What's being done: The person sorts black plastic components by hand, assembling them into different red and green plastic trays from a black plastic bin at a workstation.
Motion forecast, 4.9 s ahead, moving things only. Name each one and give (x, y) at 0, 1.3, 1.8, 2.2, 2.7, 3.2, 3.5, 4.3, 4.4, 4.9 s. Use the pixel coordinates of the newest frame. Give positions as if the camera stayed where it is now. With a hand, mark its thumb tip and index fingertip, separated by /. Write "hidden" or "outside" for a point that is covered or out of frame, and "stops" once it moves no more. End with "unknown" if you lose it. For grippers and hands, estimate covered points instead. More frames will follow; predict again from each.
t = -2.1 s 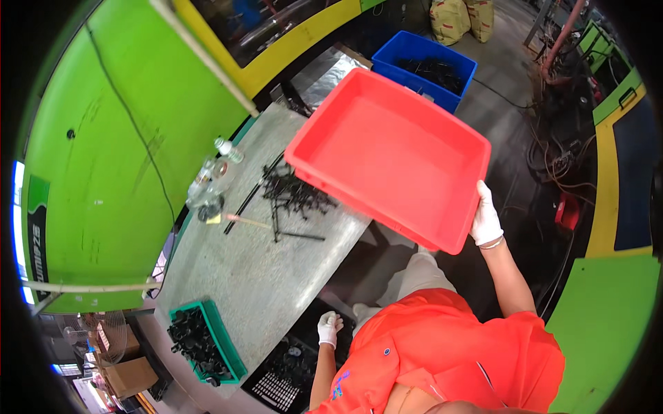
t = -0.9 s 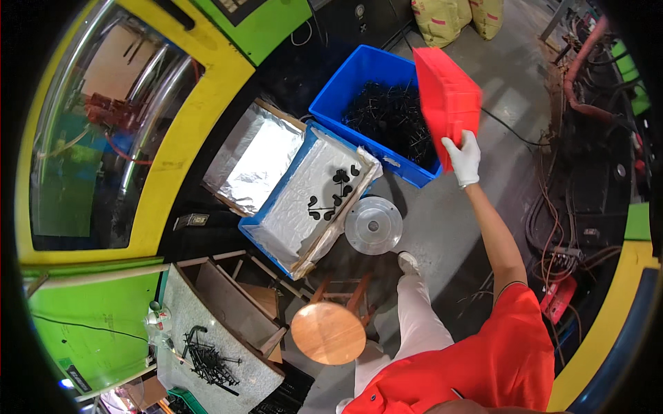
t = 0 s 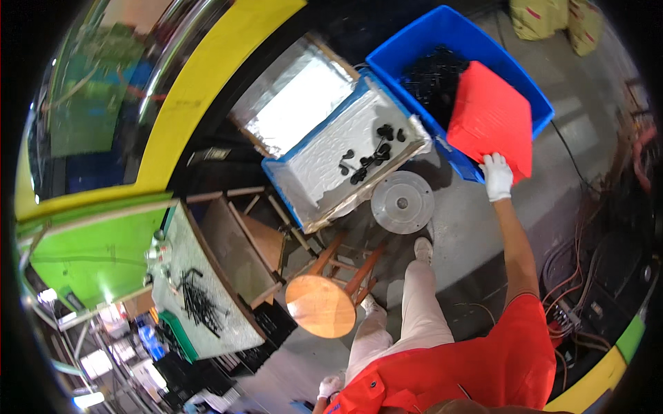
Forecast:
red plastic tray: (492, 119) (206, 369) (201, 352) (204, 331) (194, 332) stops
black sprue with molded parts: hidden hidden hidden hidden hidden (166, 319) (164, 321) (190, 320) (188, 318) (179, 336)
left hand: (338, 378)/(336, 379) (226, 390)/(226, 380) (221, 372)/(219, 369) (218, 354)/(217, 354) (215, 355)/(219, 351) (204, 351)/(205, 347) (191, 343)/(191, 339) (190, 315)/(190, 313) (189, 315)/(189, 313) (181, 348)/(169, 332)
right hand: (481, 167)/(487, 162) (217, 370)/(215, 353) (201, 338)/(200, 333) (209, 313)/(215, 308) (173, 323)/(171, 317) (161, 319)/(164, 317) (158, 317)/(161, 318) (183, 316)/(180, 310) (185, 323)/(185, 316) (179, 330)/(184, 330)

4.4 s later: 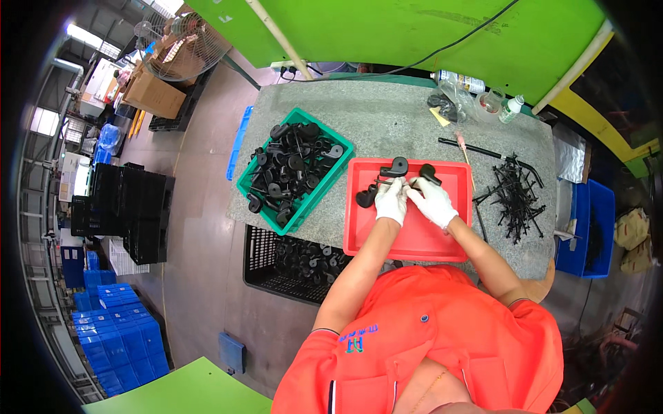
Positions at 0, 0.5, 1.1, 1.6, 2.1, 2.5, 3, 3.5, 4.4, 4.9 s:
black sprue with molded parts: (402, 184) (409, 199) (418, 195) (440, 199) (430, 166) (494, 176) hidden hidden hidden hidden
black sprue with molded parts: hidden hidden hidden hidden hidden hidden hidden hidden (283, 181) (376, 186)
left hand: (396, 180)/(394, 177) (403, 222)/(382, 173) (391, 200)/(377, 190) (384, 202)/(376, 186) (439, 219)/(429, 189) (410, 226)/(407, 211) (379, 220)/(369, 208) (364, 225)/(354, 219) (268, 218)/(249, 216) (359, 188)/(351, 168)
right hand: (413, 188)/(415, 180) (420, 192)/(420, 198) (416, 199)/(421, 198) (440, 184)/(436, 198) (439, 162)/(427, 170) (488, 174)/(488, 178) (519, 168)/(525, 162) (306, 166)/(304, 163) (279, 170)/(285, 171) (375, 176)/(372, 175)

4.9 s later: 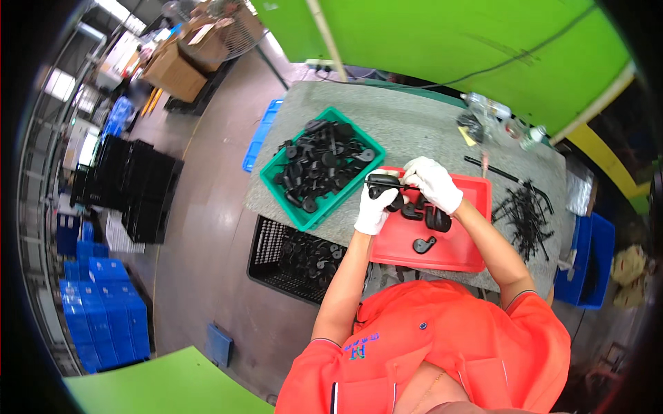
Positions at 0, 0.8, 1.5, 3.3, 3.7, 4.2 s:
black sprue with molded parts: (410, 193) (461, 194) (461, 179) (526, 210) hidden hidden
left hand: (394, 192)/(386, 171) (449, 212)/(439, 175) (438, 184)/(422, 168) (424, 221)/(417, 208) (409, 224)/(407, 212) (366, 224)/(352, 211)
right hand: (411, 182)/(408, 181) (478, 174)/(469, 178) (485, 168)/(474, 168) (521, 214)/(532, 208) (489, 225)/(489, 222) (502, 245)/(510, 240)

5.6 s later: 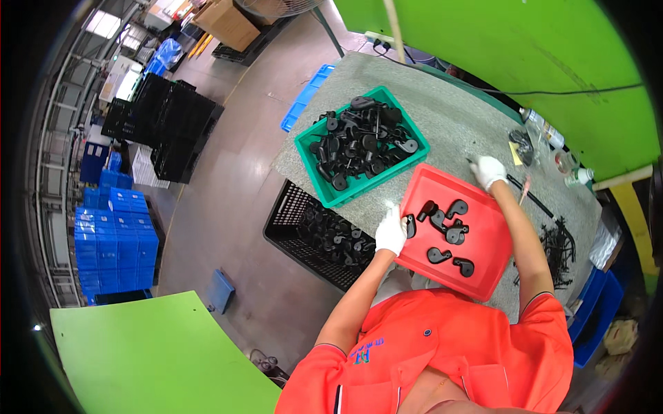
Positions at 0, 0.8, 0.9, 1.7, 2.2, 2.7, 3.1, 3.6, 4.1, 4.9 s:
black sprue with molded parts: hidden (394, 131) (401, 137) (480, 225) (477, 235) (452, 237) (467, 235) (482, 224) (488, 242) (501, 293)
left hand: (404, 217)/(396, 206) (360, 184)/(346, 175) (364, 174)/(345, 162) (451, 220)/(460, 200) (457, 226)/(458, 216) (445, 216)/(440, 208) (448, 217)/(448, 199) (441, 219)/(436, 214) (472, 225)/(469, 197) (475, 243)/(473, 250)
right hand: (469, 166)/(473, 164) (397, 128)/(391, 126) (405, 137)/(398, 133) (480, 212)/(474, 215) (469, 222)/(467, 227) (447, 229)/(447, 238) (458, 229)/(459, 228) (477, 219)/(479, 221) (503, 233)/(495, 235) (500, 295)/(500, 297)

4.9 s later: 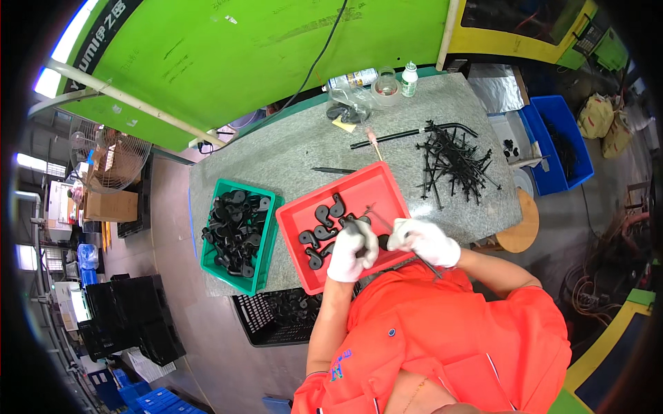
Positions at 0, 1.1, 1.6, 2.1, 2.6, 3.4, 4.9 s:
black sprue with molded parts: hidden hidden (239, 215) (241, 227) (326, 216) (362, 197) (354, 181)
left hand: (340, 233)/(351, 236) (319, 254)/(315, 251) (312, 261)/(309, 257) (240, 255)/(226, 250) (311, 221)/(295, 201) (329, 219)/(319, 208) (331, 223)/(359, 204)
right hand: (404, 244)/(405, 246) (322, 194)/(324, 195) (232, 216)/(238, 218) (239, 229)/(246, 234) (323, 221)/(324, 218) (358, 191)/(358, 200) (355, 169)/(353, 175)

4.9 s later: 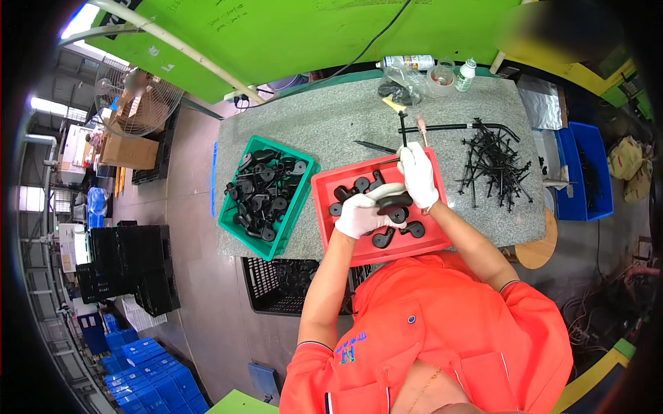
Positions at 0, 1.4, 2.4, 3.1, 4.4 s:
black sprue with molded parts: (403, 160) (505, 154) hidden hidden hidden
black sprue with molded parts: hidden hidden (264, 167) (321, 195) (382, 203)
left hand: (373, 198)/(403, 185) (381, 198)/(369, 191) (346, 239)/(342, 235) (318, 210)/(280, 180) (371, 192)/(368, 196)
right hand: (405, 149)/(401, 155) (501, 152)/(505, 149) (263, 173)/(262, 165) (324, 189)/(326, 189) (391, 194)/(394, 193)

